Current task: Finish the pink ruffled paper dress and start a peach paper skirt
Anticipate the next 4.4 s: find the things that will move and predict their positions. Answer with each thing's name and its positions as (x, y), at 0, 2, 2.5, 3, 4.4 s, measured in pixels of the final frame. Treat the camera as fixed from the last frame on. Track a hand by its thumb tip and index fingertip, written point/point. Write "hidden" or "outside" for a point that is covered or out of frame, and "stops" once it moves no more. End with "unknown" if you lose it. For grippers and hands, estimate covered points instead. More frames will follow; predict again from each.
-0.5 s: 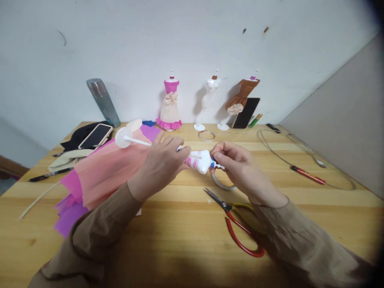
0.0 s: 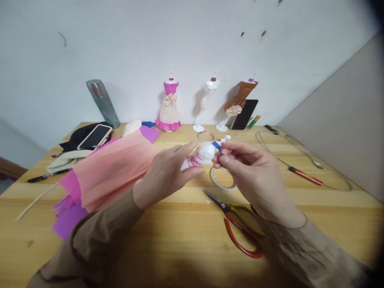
white miniature mannequin with pink waist scraps: (195, 159) (215, 159) (207, 143) (205, 131) (207, 134)
peach crepe paper sheet: (114, 168) (114, 168) (130, 166) (140, 164) (149, 167)
small blue paper strip: (217, 147) hidden hidden (239, 162) (239, 162)
left hand: (199, 168)/(200, 148) (210, 165)/(219, 151) unknown
right hand: (219, 156)/(222, 145) (202, 173)/(203, 159) (201, 150)/(207, 138) (195, 146)/(199, 135) (190, 155)/(190, 153)

